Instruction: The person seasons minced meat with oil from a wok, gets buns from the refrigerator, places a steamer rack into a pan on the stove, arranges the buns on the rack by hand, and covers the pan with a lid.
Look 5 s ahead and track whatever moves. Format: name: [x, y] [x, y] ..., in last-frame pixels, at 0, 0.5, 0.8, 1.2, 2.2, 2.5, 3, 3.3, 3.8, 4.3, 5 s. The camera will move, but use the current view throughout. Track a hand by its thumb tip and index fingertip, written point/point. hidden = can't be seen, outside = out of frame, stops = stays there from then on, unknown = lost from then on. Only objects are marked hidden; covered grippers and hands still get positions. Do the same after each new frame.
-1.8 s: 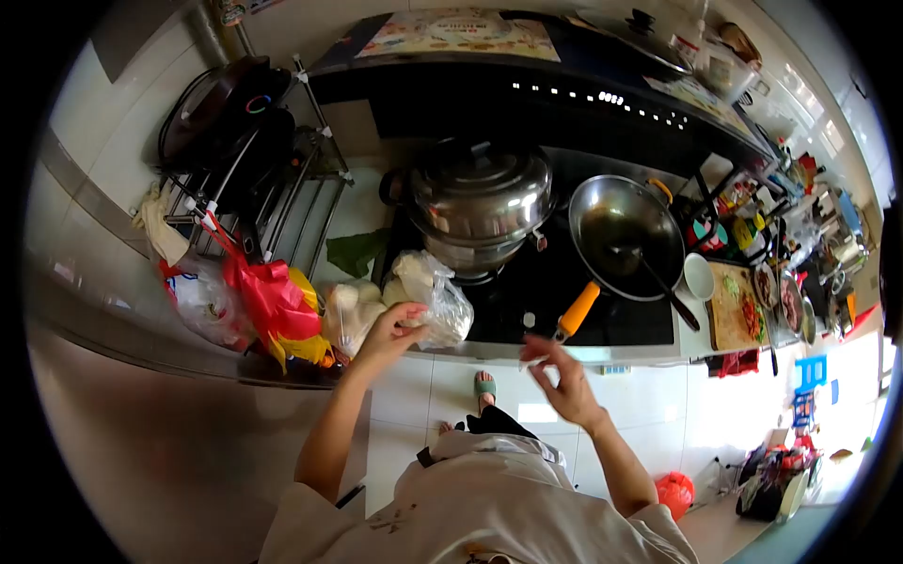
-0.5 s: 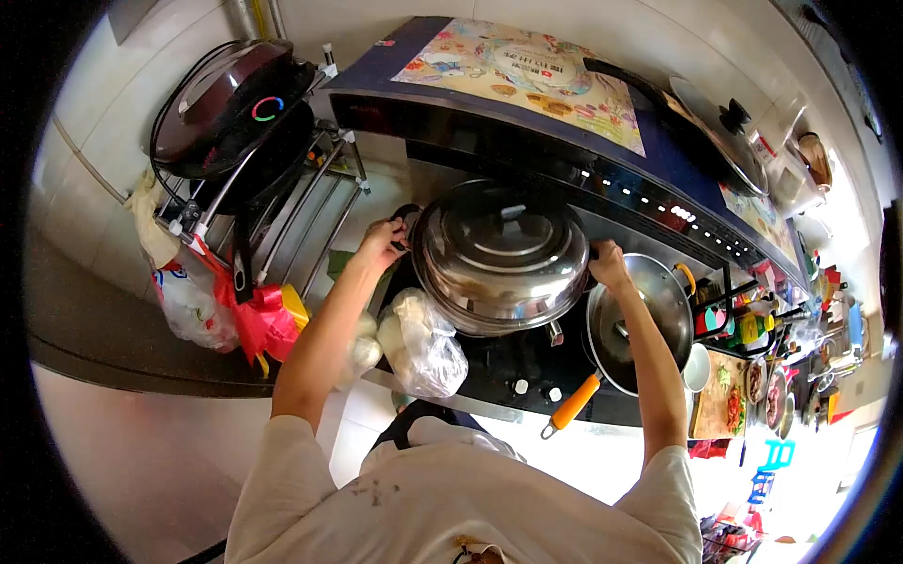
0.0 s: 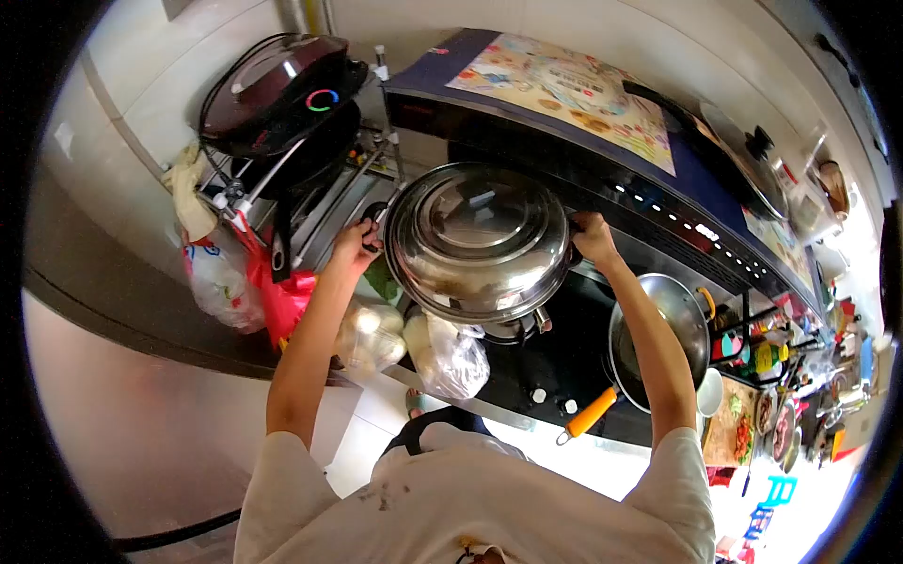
steel steamer pot with lid: [477, 243] [422, 246] [435, 282] [462, 446] outside outside outside outside outside outside outside
left hand: [367, 216]/[370, 219] [316, 255]/[316, 258] [307, 273]/[313, 273] [306, 346]/[325, 347] [497, 545]/[494, 549] [484, 559]/[484, 559] [454, 548]/[455, 547] [451, 545]/[452, 541] [454, 548]/[452, 538] [407, 542]/[416, 538] [393, 469]/[393, 455]
right hand: [577, 231]/[572, 217] [509, 213]/[503, 199] [543, 249]/[540, 234] [584, 461]/[594, 434] outside outside outside outside outside outside outside

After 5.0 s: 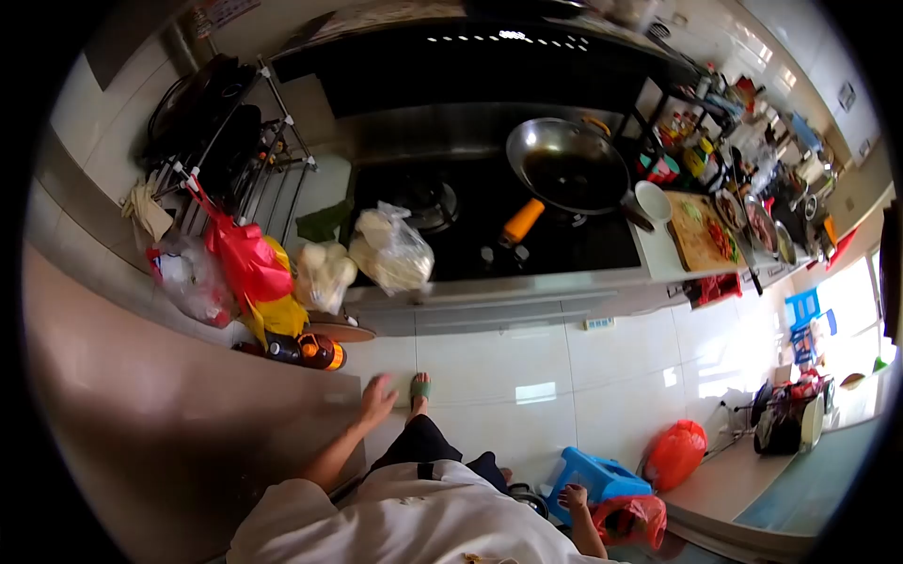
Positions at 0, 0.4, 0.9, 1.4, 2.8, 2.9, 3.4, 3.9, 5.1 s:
clear plastic bag of buns: [391, 251] [391, 251] [386, 248] [380, 230] [381, 232] [383, 231] [395, 249] [404, 257] [410, 257]
left hand: [395, 392]/[389, 378] [372, 227]/[392, 196] [382, 212]/[380, 196] [362, 186]/[366, 195] [398, 234]/[401, 219] [401, 232]/[402, 219] [378, 218]/[379, 222] [359, 226]/[363, 229] [411, 257]/[412, 245]
right hand: [564, 486]/[563, 485] [460, 390]/[459, 385] [398, 219]/[411, 206] [418, 217]/[416, 210] [403, 210]/[405, 208] [400, 216]/[397, 202] [435, 254]/[435, 241] [446, 271]/[443, 265] [442, 246]/[436, 236]

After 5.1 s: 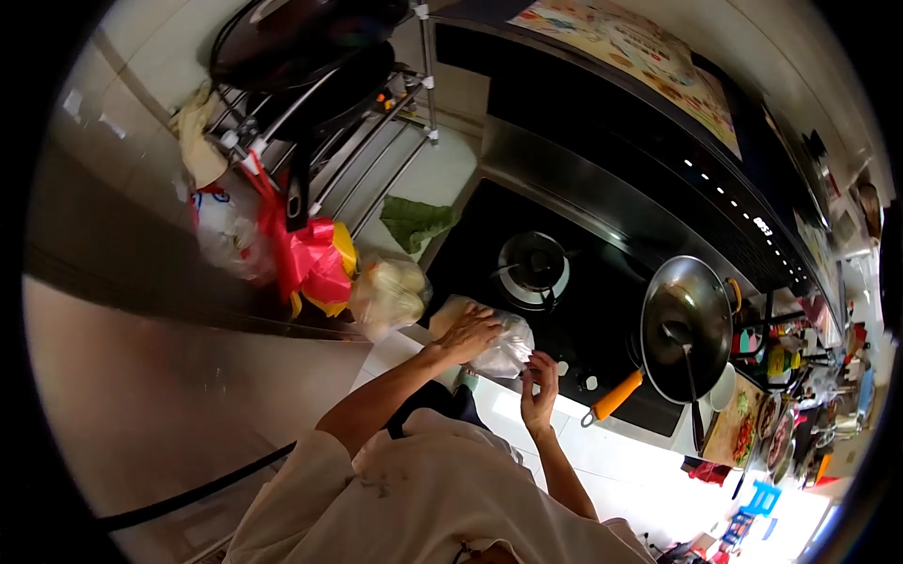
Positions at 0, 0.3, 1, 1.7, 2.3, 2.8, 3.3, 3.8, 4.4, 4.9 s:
clear plastic bag of buns: [490, 341] [466, 381] [262, 523] [299, 553] [271, 529] [238, 490] [281, 466] [229, 380] hidden hidden
refrigerator door: [169, 402] [169, 402] [120, 442] [99, 442] [142, 502] [225, 475] [243, 434] [269, 408] [226, 525] [106, 477]
left hand: [491, 344]/[499, 331] [448, 394]/[454, 380] [267, 535]/[258, 525] [299, 561]/[297, 554] [257, 530]/[257, 521] [220, 492]/[224, 482] [253, 457]/[260, 449] [219, 382]/[211, 376] [318, 492]/[323, 486] [309, 514]/[312, 510]
right hand: [529, 372]/[529, 361] [495, 409]/[486, 405] [191, 519]/[183, 513] [238, 541]/[234, 535] outside [376, 560]/[381, 563] [387, 554]/[399, 555] [391, 557]/[419, 554] outside [261, 553]/[247, 548]

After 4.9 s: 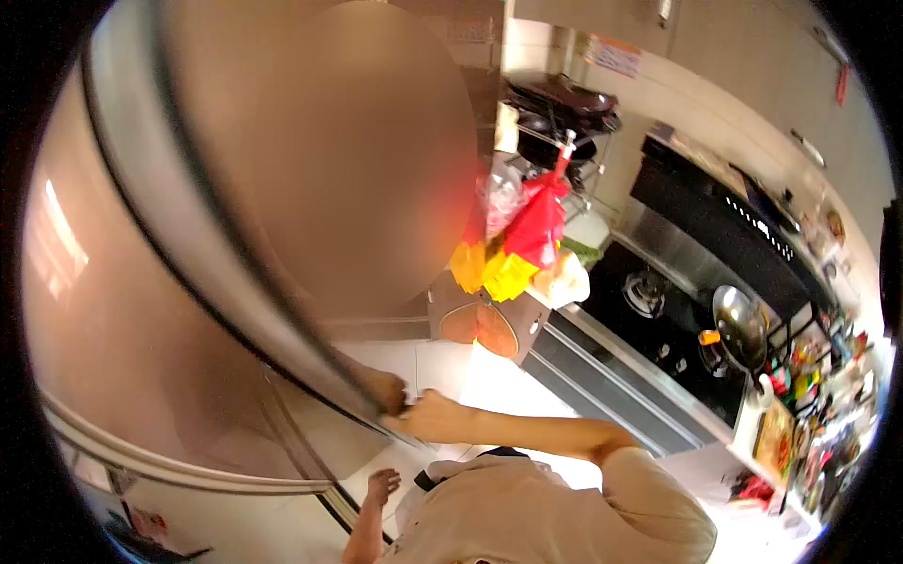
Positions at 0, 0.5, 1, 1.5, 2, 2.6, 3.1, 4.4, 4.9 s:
refrigerator door: [303, 211] [497, 157] [497, 157] [497, 157] [497, 157] [497, 157] [497, 157] hidden hidden
black frying pan: [543, 147] [543, 147] [543, 147] [543, 147] [543, 147] [554, 155] [539, 150] [733, 370] [766, 492]
left hand: [391, 471]/[393, 471] [447, 461]/[446, 456] [581, 267]/[582, 265] [590, 248]/[590, 250] [589, 229]/[588, 231] [595, 175]/[580, 171] [595, 157]/[594, 161] [731, 325]/[734, 328] [787, 470]/[782, 473]
right hand: [412, 426]/[389, 418] [537, 395]/[530, 390] [644, 391]/[643, 376] [750, 253]/[753, 248] [740, 262]/[744, 251] [686, 306]/[687, 297] [685, 306]/[685, 297] [733, 389]/[732, 386] [730, 543]/[734, 542]

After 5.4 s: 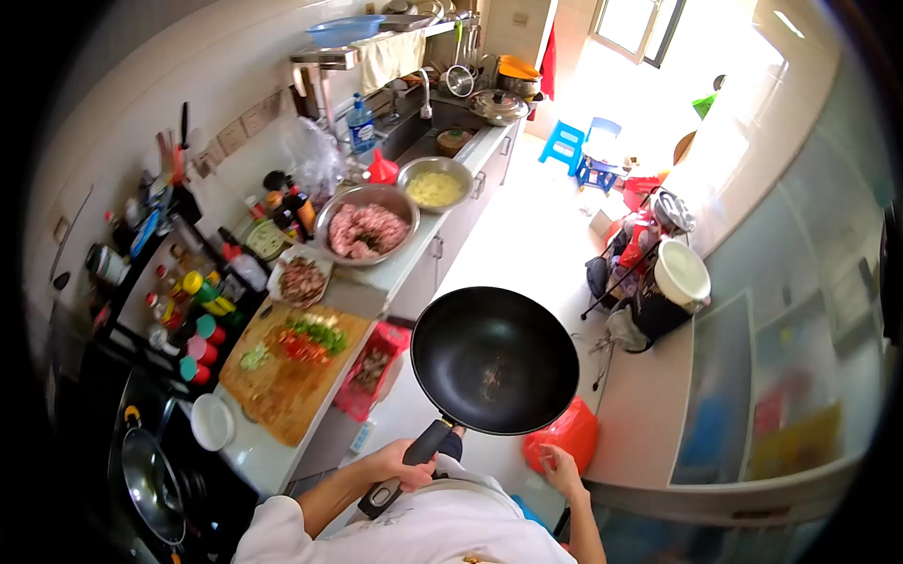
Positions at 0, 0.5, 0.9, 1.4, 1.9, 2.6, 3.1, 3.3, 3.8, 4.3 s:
black frying pan: [494, 361] [532, 191] [512, 129] [466, 102] [445, 103] [441, 108] [444, 113] stops
left hand: [431, 482]/[433, 464] [526, 242]/[520, 243] [535, 159]/[527, 164] [490, 120]/[486, 125] [489, 117]/[483, 121] [491, 119]/[485, 124] [493, 124]/[488, 129] [491, 125]/[486, 130] stops
right hand: [545, 458]/[544, 446] [611, 426]/[606, 428] [595, 205]/[589, 205] [526, 104]/[515, 99] [410, 103]/[404, 110] [415, 107]/[408, 112] [419, 111]/[414, 113] [439, 100]/[434, 99] [497, 98]/[490, 93] [507, 88]/[497, 82]

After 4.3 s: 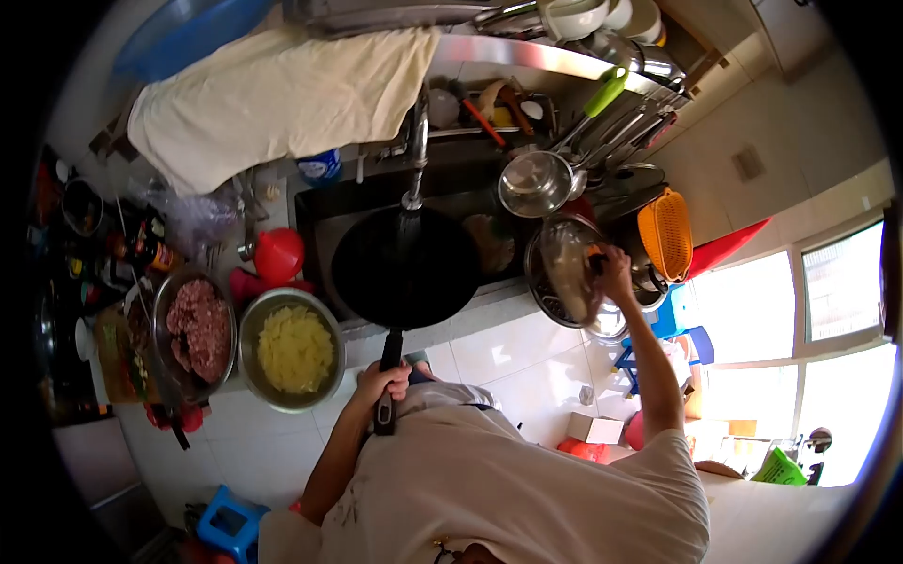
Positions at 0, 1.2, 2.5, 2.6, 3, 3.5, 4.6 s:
black frying pan: [406, 268] [414, 259] [420, 250] [420, 251] [419, 252] [416, 253] [396, 259]
steel lid with black knob: [574, 271] [676, 228] [650, 189] [650, 193] [642, 188] stops
perforated steel steamer rack: [545, 276] [545, 276] [545, 276] [545, 276] [545, 276] [565, 277] [386, 248]
right hand: [602, 271]/[598, 245] [695, 216]/[701, 205] [653, 170]/[655, 154] [654, 174]/[654, 158] [647, 189]/[647, 186] [580, 279]/[580, 271] [373, 229]/[377, 241]

